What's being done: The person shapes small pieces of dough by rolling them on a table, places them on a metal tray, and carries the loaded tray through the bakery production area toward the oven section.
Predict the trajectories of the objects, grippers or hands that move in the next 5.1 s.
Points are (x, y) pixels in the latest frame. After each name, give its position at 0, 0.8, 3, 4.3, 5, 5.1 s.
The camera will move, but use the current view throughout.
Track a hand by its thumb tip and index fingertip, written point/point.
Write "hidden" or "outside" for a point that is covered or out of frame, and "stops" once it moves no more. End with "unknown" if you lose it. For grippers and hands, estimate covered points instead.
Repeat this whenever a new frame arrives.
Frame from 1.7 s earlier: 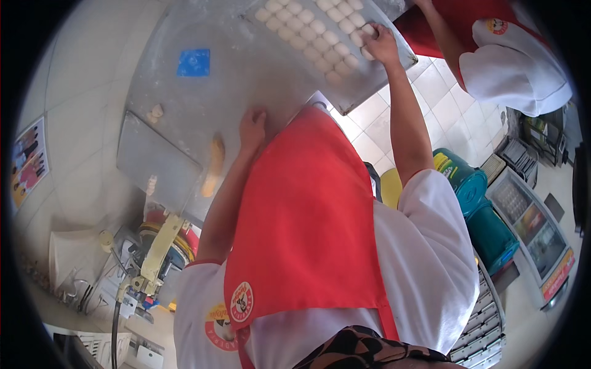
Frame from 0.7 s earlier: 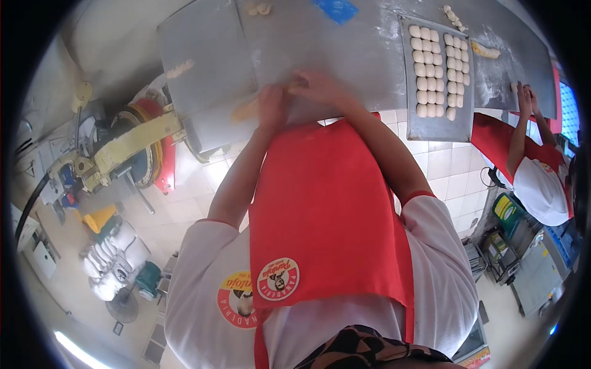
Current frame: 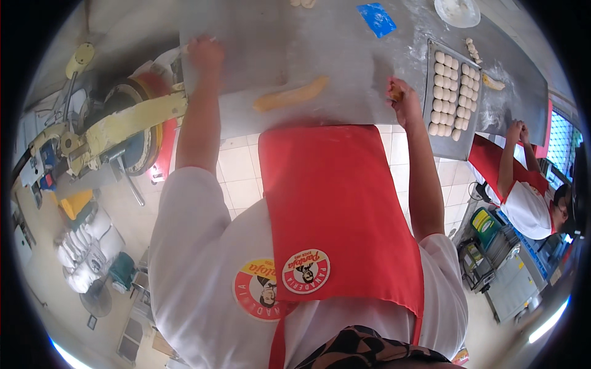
small dough ball: (211, 41) (415, 85) (404, 103) (403, 92) (400, 102) (398, 103)
left hand: (218, 40)/(207, 39) (383, 77)/(380, 76) (381, 94)/(382, 87) (384, 92)/(383, 82) (377, 100)/(380, 92) (376, 99)/(379, 91)
right hand: (395, 80)/(389, 80) (390, 79)/(391, 73) (386, 105)/(392, 95) (386, 90)/(387, 86) (392, 101)/(395, 91) (388, 106)/(392, 95)

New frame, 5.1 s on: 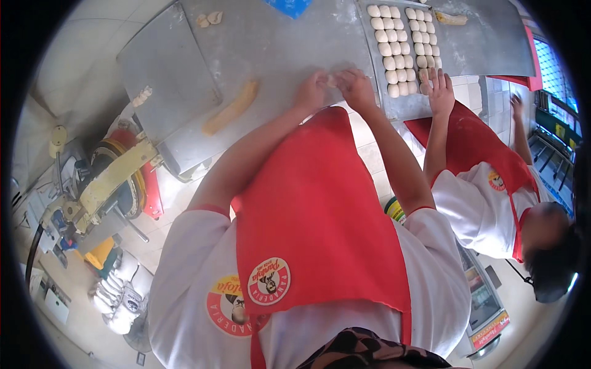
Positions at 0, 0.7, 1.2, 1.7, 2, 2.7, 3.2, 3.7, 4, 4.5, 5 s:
yellow filling log: (234, 108) (234, 108) (234, 108) (234, 108) (235, 111) (278, 73) (260, 81) (261, 66) stops
small dough ball: (331, 81) (403, 82) (442, 75) stops
strip of dough pieces: (142, 96) (142, 96) (142, 96) (142, 96) (142, 96) (142, 96) (142, 96) (142, 96) (148, 91) (214, 38) (230, 34)
yellow filling piece: hidden hidden hidden hidden hidden hidden (296, 64) (327, 21) (372, 69) (360, 75) (320, 45)
left hand: (321, 83)/(322, 74) (372, 80)/(373, 71) (411, 96)/(420, 84) (295, 79)/(291, 64) (232, 127)/(211, 114) (274, 79)/(260, 63) (291, 77)/(285, 66) (229, 51)/(213, 46) (157, 92)/(146, 87) (217, 42)/(208, 35) (295, 49)/(291, 40)
right hand: (335, 86)/(335, 74) (396, 83)/(399, 78) (437, 74)/(440, 73) (439, 73)/(440, 72) (350, 56)/(353, 46) (305, 61)/(303, 45) (290, 72)/(292, 62) (331, 13)/(324, 16) (381, 54)/(368, 55) (364, 68)/(355, 65) (303, 45)/(301, 41)

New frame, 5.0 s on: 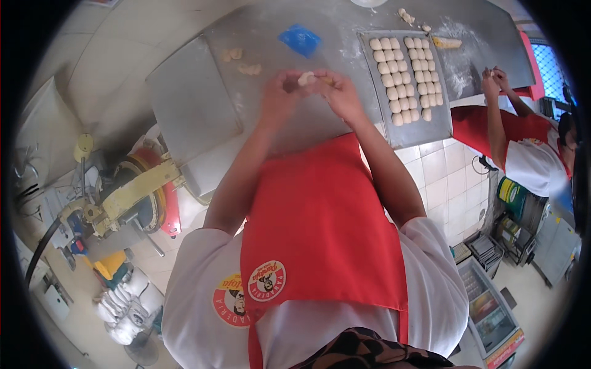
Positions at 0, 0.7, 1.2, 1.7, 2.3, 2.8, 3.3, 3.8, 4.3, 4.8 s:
small dough ball: (306, 79) (313, 82) (318, 96) (332, 93) (340, 97) (342, 109) (343, 108) (345, 103) (342, 104) (339, 106)
yellow filling piece: (327, 80) (344, 74) (322, 97) (333, 101) hidden hidden hidden hidden hidden hidden
left hand: (306, 85)/(303, 76) (301, 78)/(309, 78) (312, 91)/(313, 86) (330, 93)/(327, 85) (333, 92)/(332, 89) (337, 107)/(335, 103) (339, 105)/(339, 99) (338, 106)/(341, 101) (331, 112)/(325, 101) (329, 112)/(330, 101)
right hand: (313, 81)/(311, 77) (334, 82)/(337, 65) (329, 88)/(324, 84) (336, 87)/(333, 86) (342, 96)/(340, 92) (343, 108)/(343, 103) (345, 110)/(344, 101) (348, 102)/(348, 96) (328, 88)/(336, 74) (342, 110)/(345, 101)

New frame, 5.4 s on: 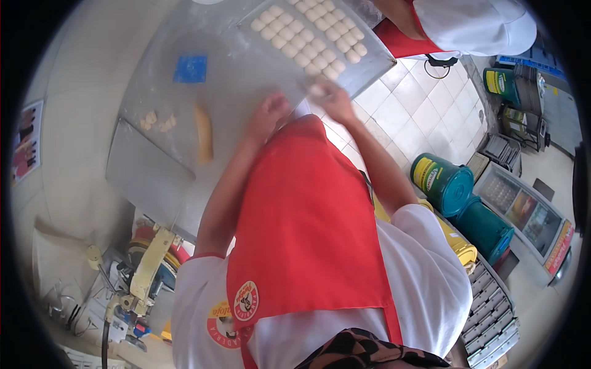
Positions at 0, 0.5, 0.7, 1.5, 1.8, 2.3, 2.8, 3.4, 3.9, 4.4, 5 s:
yellow filling log: (203, 133) (203, 133) (203, 133) (205, 146) (191, 163) (198, 147) stops
small dough ball: (318, 90) (365, 44) stops
small dough ball: hidden hidden hidden hidden hidden (171, 110) (213, 111) (226, 110) (227, 104) (224, 108) (249, 109)
yellow filling piece: hidden hidden hidden (226, 113) (216, 112) hidden hidden hidden (245, 102) (243, 103) hidden
left hand: (284, 105)/(283, 96) (271, 107)/(269, 105) (239, 109)/(229, 106) (225, 124)/(217, 120) (215, 123)/(205, 121) (186, 109)/(182, 108) (222, 108)/(222, 103) (227, 104)/(229, 97) (234, 95)/(231, 89) (235, 100)/(234, 97) (258, 108)/(255, 103)
right hand: (313, 98)/(318, 85) (365, 45)/(368, 40) (367, 44)/(369, 40) (226, 119)/(222, 106) (213, 109)/(215, 106) (228, 100)/(232, 98) (224, 107)/(223, 99) (232, 105)/(226, 88) (239, 93)/(238, 89) (239, 98)/(238, 93) (263, 106)/(257, 100)

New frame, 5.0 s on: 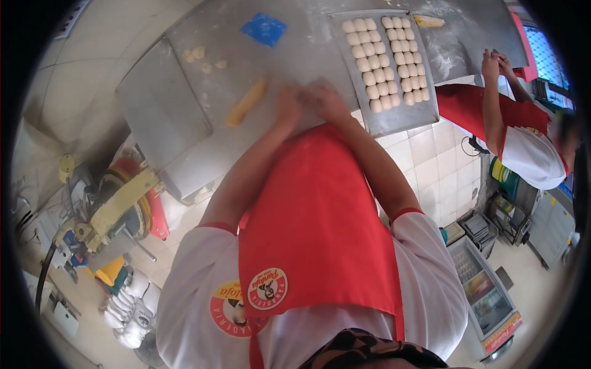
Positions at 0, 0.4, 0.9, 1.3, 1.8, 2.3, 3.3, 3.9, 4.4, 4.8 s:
small dough ball: (306, 96) (310, 91) (310, 96) (309, 100) (336, 114) (377, 116) stops
small dough ball: (222, 65) (222, 65) (222, 65) (222, 65) (222, 65) (222, 65) (222, 65) (256, 70) (286, 79) (283, 85)
left hand: (306, 98)/(305, 92) (309, 98)/(306, 93) (300, 108)/(293, 95) (299, 108)/(298, 94) (243, 98)/(243, 88) (222, 93)/(214, 85) (261, 101)/(251, 95) (259, 69)/(257, 63) (287, 80)/(288, 74) (277, 76)/(284, 77)
right hand: (313, 99)/(310, 91) (313, 92)/(313, 87) (290, 75)/(294, 60) (312, 98)/(312, 84) (333, 115)/(342, 107) (372, 119)/(383, 114) (259, 88)/(260, 84) (294, 84)/(294, 83) (292, 84)/(295, 79) (295, 84)/(300, 63)

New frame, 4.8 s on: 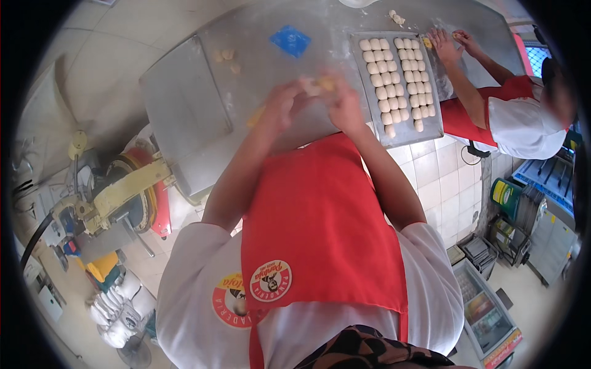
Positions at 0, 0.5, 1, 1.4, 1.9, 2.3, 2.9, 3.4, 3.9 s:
small dough ball: (309, 88) (325, 94) (333, 95) (334, 106) (335, 103) (332, 108) (333, 112) (363, 128) (405, 126)
left hand: (302, 81)/(308, 83) (320, 92)/(321, 86) (327, 94)/(327, 90) (329, 107)/(330, 101) (330, 108)/(327, 104) (328, 112)/(318, 104) (312, 115)/(313, 113) (346, 120)/(348, 110) (370, 149)/(390, 138)
right hand: (319, 89)/(325, 71) (337, 87)/(331, 85) (330, 96)/(334, 91) (333, 114)/(334, 103) (334, 105)/(336, 97) (325, 97)/(326, 90) (334, 118)/(335, 106) (351, 127)/(357, 120) (395, 130)/(400, 127)

